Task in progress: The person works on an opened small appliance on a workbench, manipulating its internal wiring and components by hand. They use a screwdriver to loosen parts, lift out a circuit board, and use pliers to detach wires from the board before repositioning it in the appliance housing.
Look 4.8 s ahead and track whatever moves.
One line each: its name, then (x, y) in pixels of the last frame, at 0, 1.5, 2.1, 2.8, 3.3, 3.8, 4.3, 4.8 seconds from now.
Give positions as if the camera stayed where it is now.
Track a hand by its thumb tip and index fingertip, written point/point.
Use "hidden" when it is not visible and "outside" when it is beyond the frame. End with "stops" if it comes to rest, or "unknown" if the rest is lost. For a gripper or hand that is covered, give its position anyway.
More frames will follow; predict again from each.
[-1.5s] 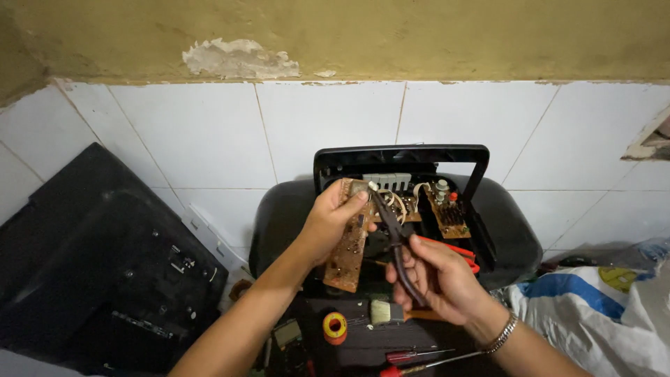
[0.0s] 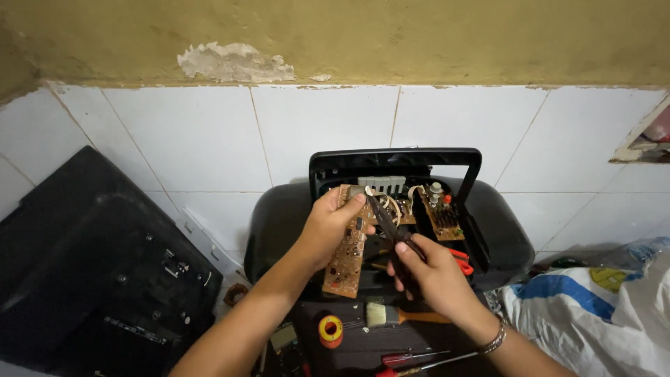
dark-handled long-nose pliers: (395, 239) (392, 237) (402, 219) (399, 228) (527, 181) (443, 208) (406, 214) (405, 213)
left hand: (361, 200)/(366, 202) (358, 195)/(359, 192) stops
right hand: (402, 248)/(397, 260) (407, 242)/(393, 256) (403, 242)/(416, 241) (395, 239)/(398, 250) (514, 195)/(501, 196) (435, 232)/(439, 229) (409, 240)/(422, 238) (409, 242)/(420, 236)

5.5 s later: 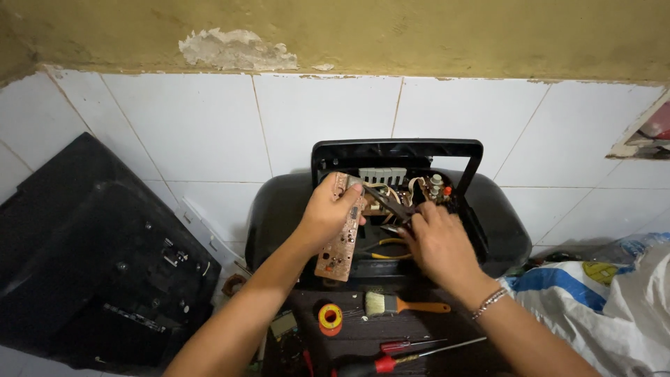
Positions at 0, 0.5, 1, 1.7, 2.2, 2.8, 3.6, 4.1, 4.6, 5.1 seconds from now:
dark-handled long-nose pliers: (400, 212) (392, 223) (392, 215) (443, 210) (421, 210) (409, 215) (424, 205) (430, 205) (408, 215) (405, 225)
right hand: (404, 234)/(419, 230) (390, 230)/(395, 248) (404, 237)/(415, 237) (457, 206)/(442, 217) (419, 235)/(425, 232) (419, 235)/(432, 230) (436, 214)/(435, 237) (425, 233)/(423, 225) (411, 238)/(426, 239) (404, 244)/(421, 249)

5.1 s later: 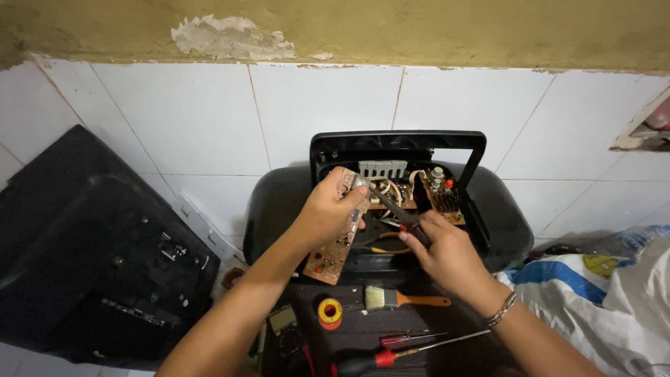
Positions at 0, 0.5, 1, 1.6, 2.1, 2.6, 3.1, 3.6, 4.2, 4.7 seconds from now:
dark-handled long-nose pliers: (405, 218) (396, 223) (396, 223) (407, 211) (401, 224) (521, 173) (448, 250) (402, 298) (380, 306) (380, 306)
red utility knife: (402, 227) (402, 227) (402, 227) (402, 227) (402, 227) (402, 227) (402, 227) (402, 227) (402, 225) (420, 201)
left hand: (363, 188)/(362, 187) (361, 181)/(365, 181) (362, 183)/(363, 181) (363, 184)/(362, 183) (364, 186)/(363, 184) (370, 184)/(372, 183) (346, 180)/(350, 175) (353, 189)/(356, 184) (351, 185)/(350, 183) (346, 182)/(348, 191)
right hand: (404, 237)/(421, 242) (408, 229)/(403, 253) (397, 236)/(396, 256) (406, 230)/(426, 230) (397, 243)/(403, 256) (515, 189)/(497, 189) (436, 271)/(443, 281) (412, 320)/(408, 314) (422, 232)/(423, 219) (442, 216)/(443, 199)

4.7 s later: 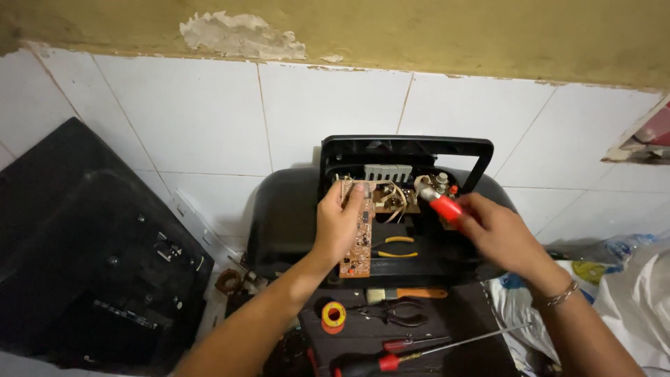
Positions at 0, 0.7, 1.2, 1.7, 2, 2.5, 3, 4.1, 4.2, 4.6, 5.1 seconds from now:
red utility knife: (446, 207) (419, 189) (422, 196) (421, 194) (428, 195) (434, 194) (432, 195) (426, 200) (426, 200) (424, 202) (432, 197)
right hand: (454, 222)/(453, 206) (396, 193)/(395, 197) (382, 193)/(391, 200) (385, 194)/(389, 195) (386, 193)/(394, 197) stops

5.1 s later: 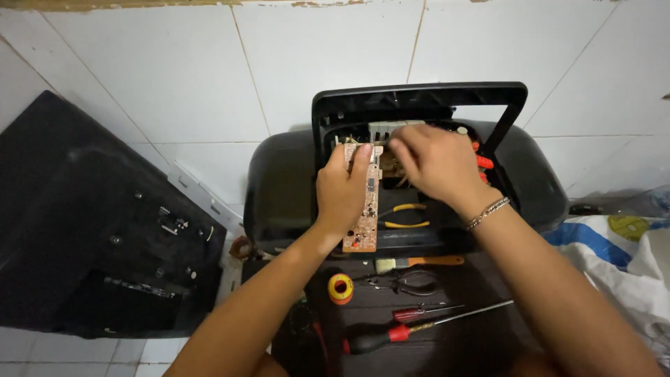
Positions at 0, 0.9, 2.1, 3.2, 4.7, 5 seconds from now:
long brown circuit board: (363, 199) (366, 198) (379, 148) (375, 155) (368, 158) (374, 157)
red utility knife: (440, 154) (433, 166) (454, 148) (455, 174) (444, 144) (447, 123)
left hand: (369, 145)/(361, 164) (369, 143)/(363, 165) (405, 160)/(387, 143) (376, 139)/(378, 179) (369, 145)/(372, 182) (376, 148)/(376, 186)
right hand: (396, 143)/(401, 139) (391, 155)/(387, 158) (416, 160)/(415, 135) (400, 175)/(417, 168) (416, 146)/(423, 109) (429, 126)/(438, 79)

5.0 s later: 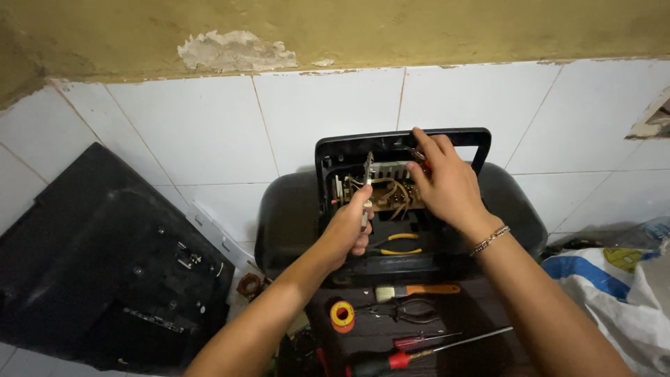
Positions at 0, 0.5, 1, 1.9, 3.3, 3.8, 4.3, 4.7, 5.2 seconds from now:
red utility knife: (426, 164) (426, 207) stops
left hand: (368, 186)/(371, 218) (361, 180)/(367, 209) (360, 184)/(368, 206) (355, 183)/(366, 214) (353, 179)/(368, 215) (357, 180)/(366, 216) stops
right hand: (411, 167)/(416, 130) (385, 216)/(388, 211) (376, 219)/(385, 219) (374, 222)/(385, 222) (375, 219)/(388, 219) (380, 218)/(387, 216) stops

